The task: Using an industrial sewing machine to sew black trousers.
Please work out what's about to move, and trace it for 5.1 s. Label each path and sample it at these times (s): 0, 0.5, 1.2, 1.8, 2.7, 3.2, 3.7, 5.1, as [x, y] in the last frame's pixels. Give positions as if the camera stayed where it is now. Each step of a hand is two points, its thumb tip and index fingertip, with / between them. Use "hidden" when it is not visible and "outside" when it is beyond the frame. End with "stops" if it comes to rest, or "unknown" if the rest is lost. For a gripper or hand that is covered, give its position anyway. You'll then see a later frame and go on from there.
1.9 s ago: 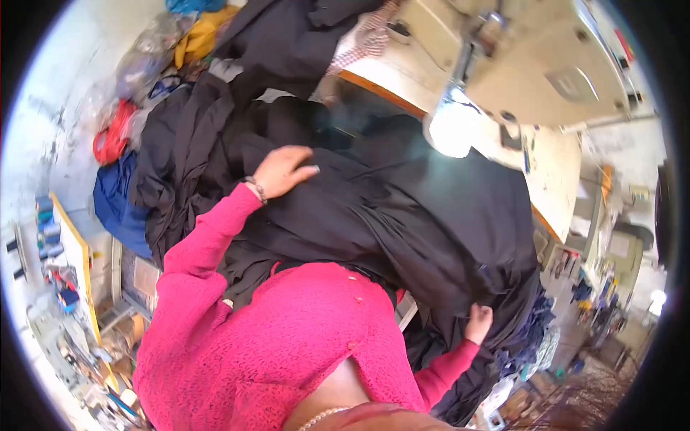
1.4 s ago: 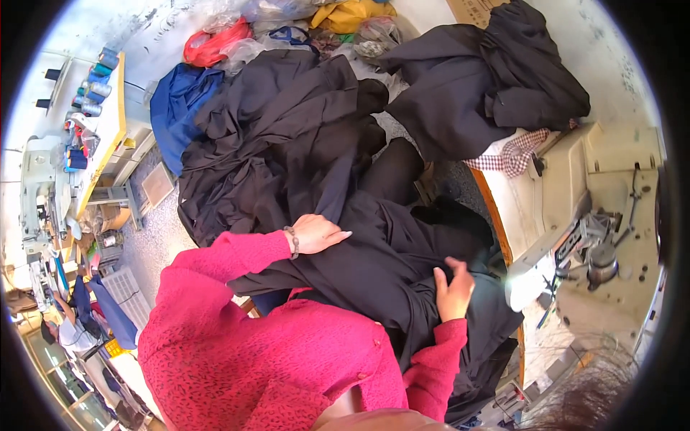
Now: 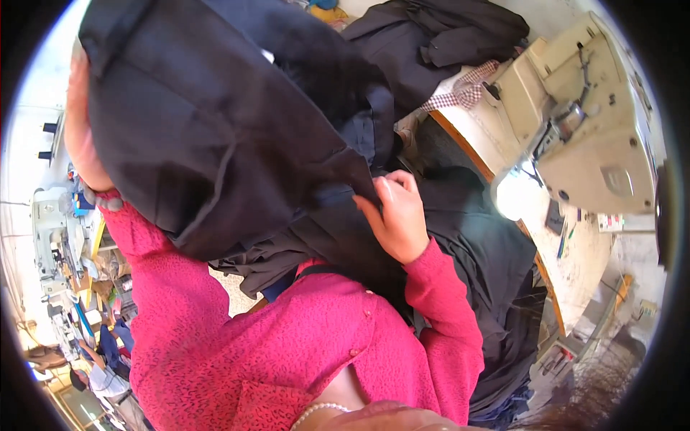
black trousers with red logo: [226, 135] [359, 158] [343, 161] [375, 155] [413, 187] [426, 195] [413, 210] [487, 234]
left hand: [83, 81]/[123, 24] [330, 171]/[321, 167] [337, 176]/[339, 164] [363, 178]/[353, 164] [405, 232]/[423, 228] [406, 235]/[418, 231] [381, 296]/[386, 287] [463, 161]/[443, 151]
right hand: [362, 202]/[368, 187] [415, 167]/[412, 165] [361, 179]/[365, 176] [405, 182]/[400, 169] [435, 222]/[431, 221] [423, 234]/[428, 234] [452, 208]/[469, 205] [525, 224]/[517, 217]

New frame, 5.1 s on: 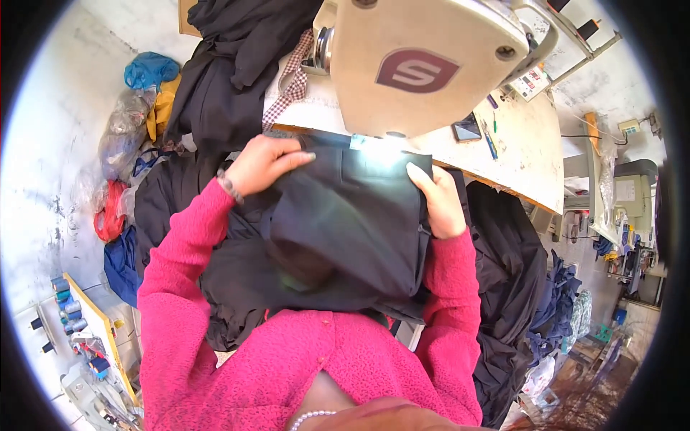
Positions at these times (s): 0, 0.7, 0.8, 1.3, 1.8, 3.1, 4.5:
black trousers with red logo: [345, 226] [348, 209] [351, 217] [344, 208] [349, 213] [349, 215] [346, 210]
left hand: [307, 160]/[287, 162] [327, 128]/[314, 128] [344, 158]/[328, 164] [333, 112]/[327, 105] [361, 173]/[359, 133] [381, 165]/[385, 139] [370, 164]/[377, 138]
right hand: [412, 168]/[401, 166] [401, 163]/[396, 156] [402, 164]/[396, 153] [406, 124]/[404, 110] [393, 147]/[398, 121] [402, 126]/[403, 115] [400, 110]/[405, 101]

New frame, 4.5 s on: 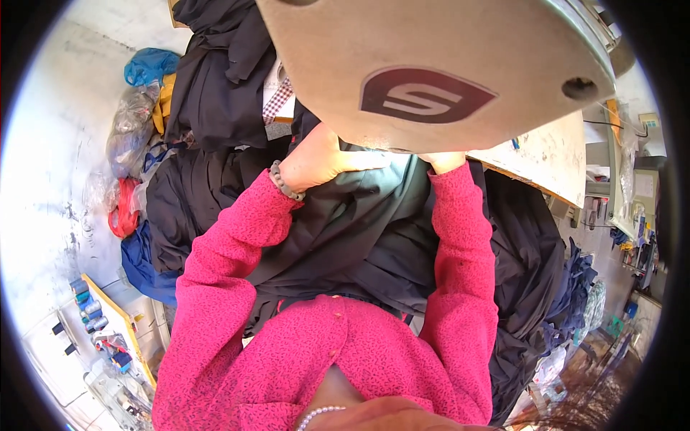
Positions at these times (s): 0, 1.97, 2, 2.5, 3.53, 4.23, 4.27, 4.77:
black trousers with red logo: [356, 215] [341, 255] [341, 256] [367, 247] [368, 225] [366, 225] [365, 226] [360, 226]
left hand: [381, 166]/[388, 135] [307, 197]/[302, 184] [295, 197]/[288, 187] [345, 243]/[337, 235] [347, 141]/[350, 143] [347, 139]/[351, 143] [347, 139]/[348, 144] [344, 139]/[342, 150]
right hand: [414, 101]/[420, 90] [413, 248]/[423, 240] [415, 246]/[424, 239] [445, 234]/[453, 233] [426, 159]/[426, 161] [419, 160]/[422, 151] [419, 160]/[422, 151] [418, 161]/[416, 157]

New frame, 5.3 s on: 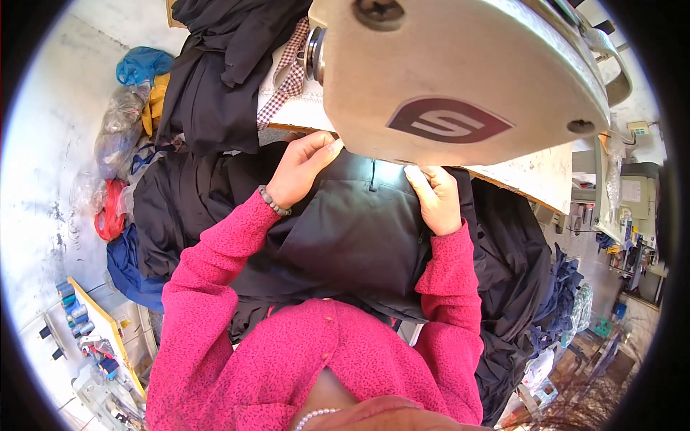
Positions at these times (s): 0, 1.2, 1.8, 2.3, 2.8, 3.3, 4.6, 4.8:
left hand: [336, 146]/[334, 159] [342, 129]/[354, 125] [343, 129]/[355, 122] [351, 191]/[366, 169] [361, 202]/[377, 177] [351, 197]/[368, 169] [345, 142]/[353, 131] [347, 142]/[355, 132]
right hand: [409, 174]/[402, 168] [414, 139]/[412, 139] [416, 139]/[413, 135] [406, 160]/[401, 152] [401, 152]/[402, 143] [408, 142]/[407, 136] [406, 137]/[410, 134] [406, 135]/[411, 132]

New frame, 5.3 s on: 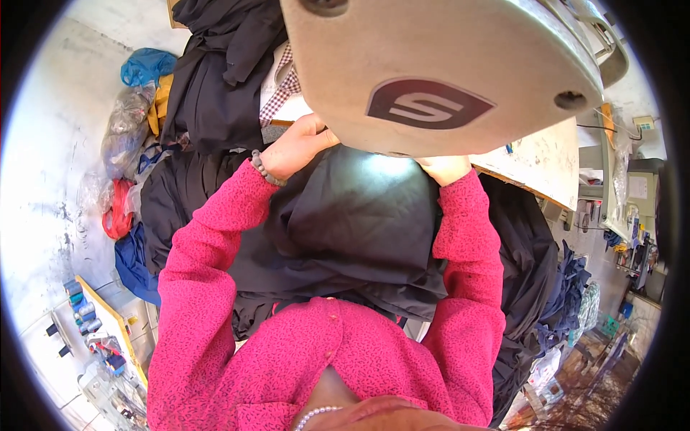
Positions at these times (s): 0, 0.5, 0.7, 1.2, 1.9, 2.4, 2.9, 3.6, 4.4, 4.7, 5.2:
left hand: [344, 135]/[356, 123] [341, 135]/[355, 121] [342, 137]/[355, 119] [343, 136]/[357, 117] [344, 137]/[356, 131] [349, 130]/[360, 116] [348, 125]/[360, 110] [347, 122]/[358, 114] [337, 123]/[349, 117] [335, 118]/[346, 101] [336, 112]/[340, 86]
right hand: [399, 140]/[409, 129] [396, 149]/[405, 130] [398, 149]/[405, 128] [398, 140]/[404, 123] [436, 139]/[443, 140] [413, 138]/[408, 133] [414, 137]/[406, 127] [415, 129]/[407, 123] [409, 180]/[403, 140] [412, 171]/[397, 145] [439, 99]/[434, 82]

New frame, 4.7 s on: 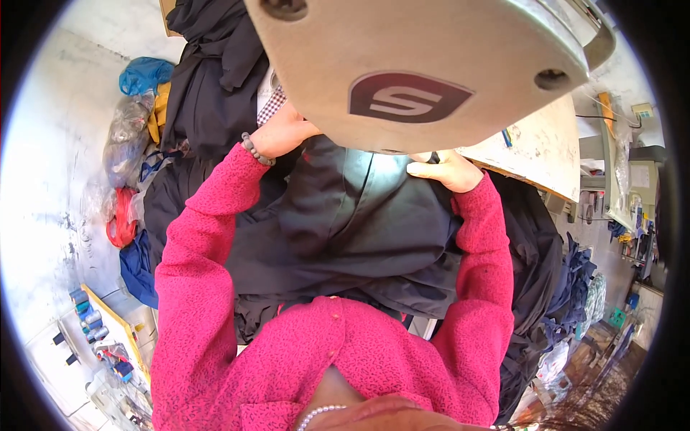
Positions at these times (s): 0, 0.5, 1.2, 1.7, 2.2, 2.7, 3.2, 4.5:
left hand: [332, 119]/[343, 102] [333, 113]/[335, 87] [358, 169]/[361, 124] [375, 182]/[367, 130] [371, 191]/[366, 123] [371, 172]/[368, 126] [371, 169]/[371, 129] [358, 171]/[347, 129]
right hand: [411, 169]/[396, 144] [436, 95]/[431, 79] [416, 121]/[409, 119] [417, 106]/[412, 106] [415, 102]/[412, 97] [426, 88]/[425, 74] [425, 86]/[424, 74] [412, 87]/[416, 75]

